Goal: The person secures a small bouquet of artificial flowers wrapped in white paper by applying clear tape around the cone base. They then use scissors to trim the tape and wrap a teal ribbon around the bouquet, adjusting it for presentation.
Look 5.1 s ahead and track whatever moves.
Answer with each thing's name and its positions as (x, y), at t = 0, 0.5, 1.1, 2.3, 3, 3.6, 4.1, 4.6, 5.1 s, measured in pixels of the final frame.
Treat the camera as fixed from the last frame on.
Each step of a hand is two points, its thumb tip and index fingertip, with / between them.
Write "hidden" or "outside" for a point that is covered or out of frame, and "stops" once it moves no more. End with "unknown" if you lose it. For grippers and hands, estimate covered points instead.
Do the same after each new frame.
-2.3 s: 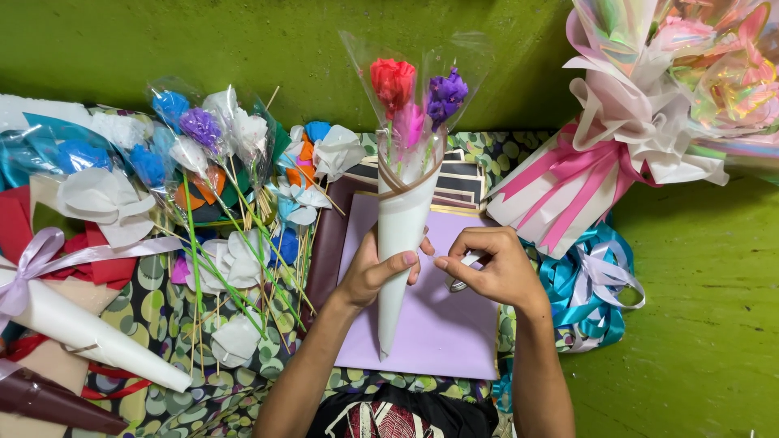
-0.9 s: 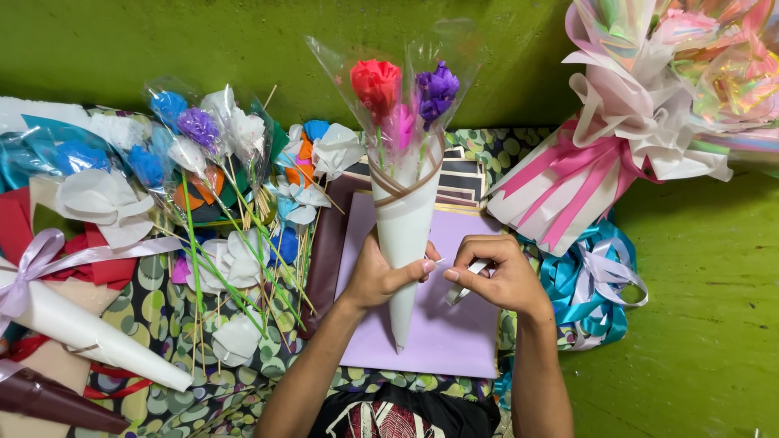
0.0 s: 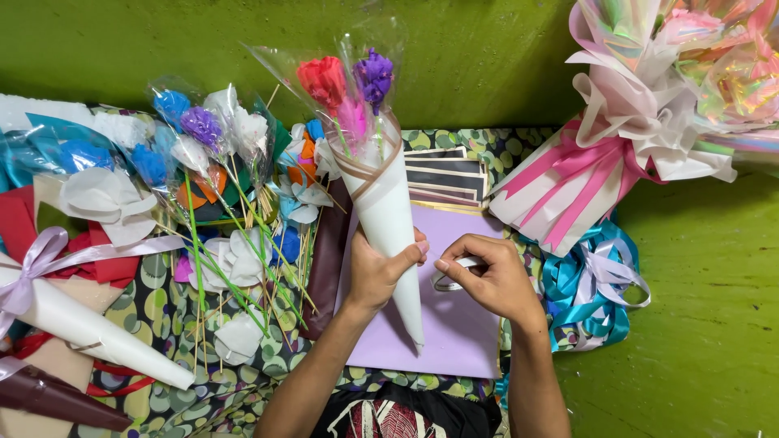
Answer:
white paper cone bouquet with red, pink and purple flowers: (376, 195) (369, 202) (346, 203) (392, 195) (401, 193) (397, 194) (411, 194) (392, 197) (389, 197)
roll of clear tape: (455, 274) (441, 275) (453, 269) (476, 263) (475, 269) (478, 274) (480, 278) (471, 280) (467, 280)
left hand: (427, 244)/(414, 235) (419, 239)/(394, 228) (408, 237)/(397, 231) (422, 254)/(398, 228) (425, 243)/(406, 230) (430, 260)/(406, 235) (429, 266)/(408, 232) (422, 252)/(405, 233) (419, 254)/(405, 238)
right hand: (435, 264)/(439, 266) (428, 267)/(436, 271) (428, 257)/(424, 256) (458, 258)/(449, 257) (463, 266)/(453, 265) (464, 271)/(454, 270) (470, 275)/(457, 274) (461, 278)/(450, 276) (453, 278)/(439, 269)

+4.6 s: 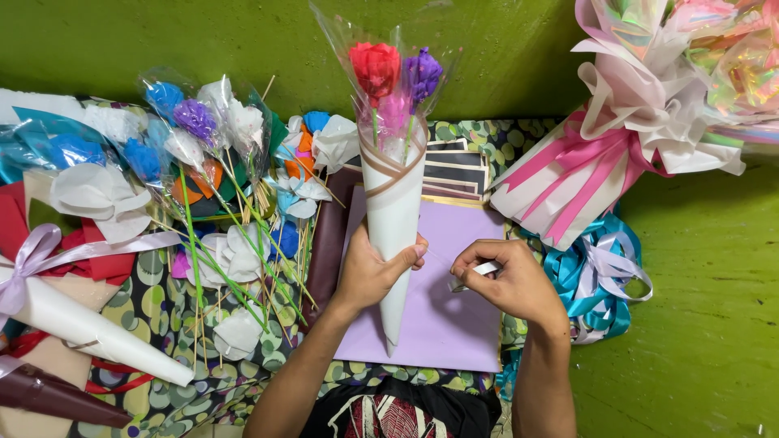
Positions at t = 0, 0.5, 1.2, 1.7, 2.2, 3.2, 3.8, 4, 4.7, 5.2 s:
white paper cone bouquet with red, pink and purple flowers: (392, 191) (388, 192) (396, 185) (382, 186) (374, 186) (423, 202) (406, 189) (404, 185) (402, 185) (410, 186)
roll of clear tape: (472, 276) (468, 277) (450, 255) (443, 268) (447, 280) (452, 266) (452, 263) (452, 261) (452, 257) (453, 255)
left hand: (422, 248)/(405, 228) (419, 250)/(405, 233) (406, 245)/(385, 219) (405, 247)/(385, 221) (406, 249)/(390, 215) (435, 277)/(417, 227) (426, 255)/(408, 228) (428, 249)/(411, 227) (418, 253)/(402, 214) (414, 251)/(396, 215)
right hand: (462, 274)/(451, 272) (454, 274)/(439, 265) (445, 258)/(430, 256) (442, 265)/(419, 264) (444, 271)/(426, 270) (437, 260)/(419, 259) (443, 260)/(419, 258) (443, 261)/(421, 261) (436, 259)/(441, 253) (434, 261)/(436, 257)

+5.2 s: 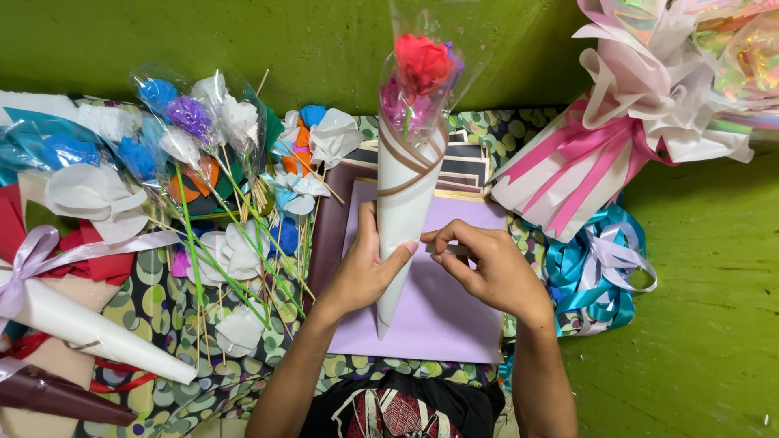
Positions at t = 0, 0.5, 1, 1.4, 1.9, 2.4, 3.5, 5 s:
white paper cone bouquet with red, pink and purple flowers: (408, 180) (419, 188) (385, 185) (384, 190) (397, 187) (401, 187) (392, 187) (391, 180)
roll of clear tape: (453, 249) (450, 251) (430, 246) (432, 238) (420, 240) (417, 236) (408, 238) (416, 232)
left hand: (413, 247)/(395, 210) (426, 248)/(392, 214) (400, 229)/(376, 208) (398, 223)/(375, 207) (406, 226)/(379, 203) (405, 229)/(380, 205) (398, 227)/(374, 206) (398, 221)/(376, 199)
right hand: (433, 256)/(435, 252) (435, 261)/(439, 251) (419, 269)/(427, 249) (441, 251)/(440, 241) (509, 233)/(497, 225) (436, 289)/(448, 250) (541, 265)/(544, 263) (495, 296)/(506, 287)

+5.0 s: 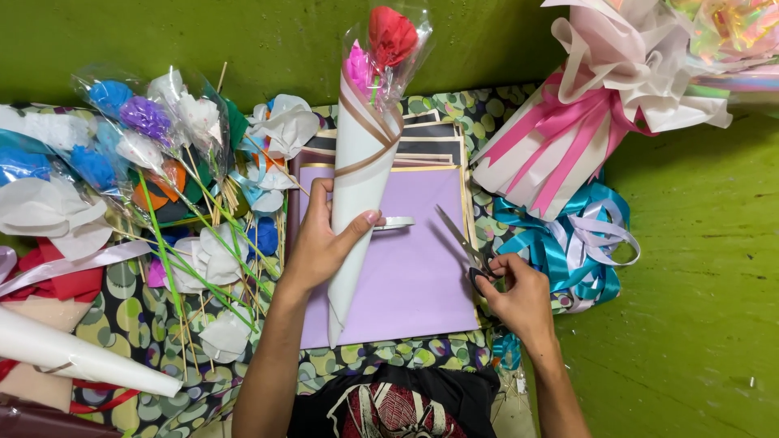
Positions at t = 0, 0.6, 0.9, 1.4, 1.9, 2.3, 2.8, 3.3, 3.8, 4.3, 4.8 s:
white paper cone bouquet with red, pink and purple flowers: (364, 170) (360, 170) (349, 168) (348, 173) (374, 183) (372, 183) (382, 178) (421, 182) (441, 178) (439, 195) (409, 208)
roll of clear tape: (391, 224) (405, 227) (392, 205) (391, 216) (410, 224) (400, 210) stops
black-handled scissors: (470, 252) (407, 284) (397, 283) (403, 273) (403, 262) (425, 247) (436, 236) (422, 209) stops
left hand: (374, 213)/(352, 191) (374, 212)/(355, 195) (368, 208)/(353, 186) (374, 207)/(357, 189) (390, 221)/(377, 198) (390, 220)/(378, 200) (400, 231)/(377, 204) (435, 240)/(398, 215) (397, 232)/(410, 212) (418, 257)/(415, 236) (413, 254)/(414, 254)
right hand: (483, 280)/(493, 270) (412, 310)/(405, 317) (403, 311)/(396, 314) (404, 297)/(394, 298) (403, 287)/(392, 291) (415, 263)/(417, 274) (441, 262)/(453, 253) (424, 247)/(414, 218) (433, 229)/(412, 211) (471, 227)/(407, 241) (436, 224)/(407, 256)

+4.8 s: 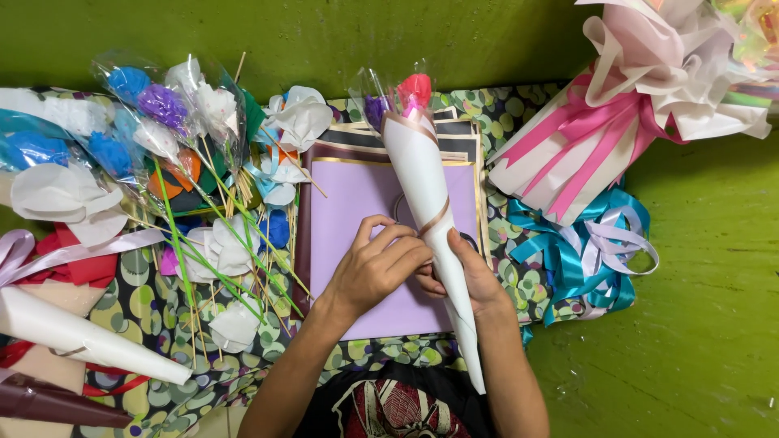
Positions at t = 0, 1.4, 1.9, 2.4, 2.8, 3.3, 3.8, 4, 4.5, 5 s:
white paper cone bouquet with red, pink and purple flowers: (425, 207) (470, 188) (470, 190) (474, 192) (495, 192) (492, 192) (483, 193) (477, 195) (503, 196) (494, 193)
left hand: (428, 255)/(429, 255) (439, 249)/(434, 247) (424, 239)/(429, 243) (428, 244)/(424, 244) (409, 234)/(399, 227) (447, 260)/(454, 244) (441, 250)/(440, 250) (431, 246)/(433, 250) (459, 258)/(451, 254) (446, 242)/(447, 246)
right hand: (451, 225)/(420, 255) (470, 241)/(433, 241) (469, 242)/(429, 243) (474, 242)/(433, 246) (502, 243)/(456, 238) (499, 248)/(449, 242) (493, 243)/(443, 247) (483, 243)/(438, 250) (508, 241)/(453, 235) (498, 250)/(444, 245)

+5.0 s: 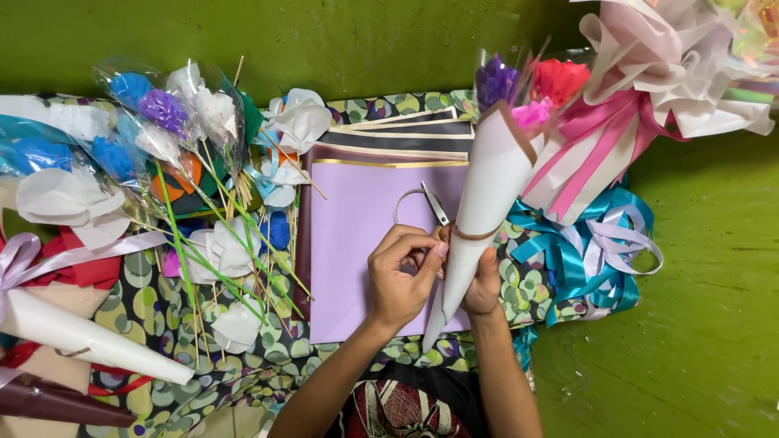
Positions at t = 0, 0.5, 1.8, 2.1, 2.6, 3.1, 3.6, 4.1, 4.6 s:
white paper cone bouquet with red, pink and purple flowers: (491, 192) (479, 178) (379, 176) (405, 175) (394, 180) (398, 182) (399, 210) (393, 213) (378, 215)
left hand: (441, 242)/(443, 246) (427, 246)/(444, 239) (417, 233)/(395, 209) (428, 236)/(414, 208) (432, 234)/(400, 201) (431, 228)/(397, 206) (416, 219)/(392, 217) (407, 214)/(366, 187) (386, 208)/(383, 205)
right hand: (495, 250)/(441, 245) (459, 239)/(444, 220) (389, 268)/(418, 216) (393, 271)/(438, 220) (393, 270)/(419, 210) (390, 276)/(433, 196) (388, 269)/(402, 234) (387, 270)/(419, 223) (407, 250)/(409, 239)

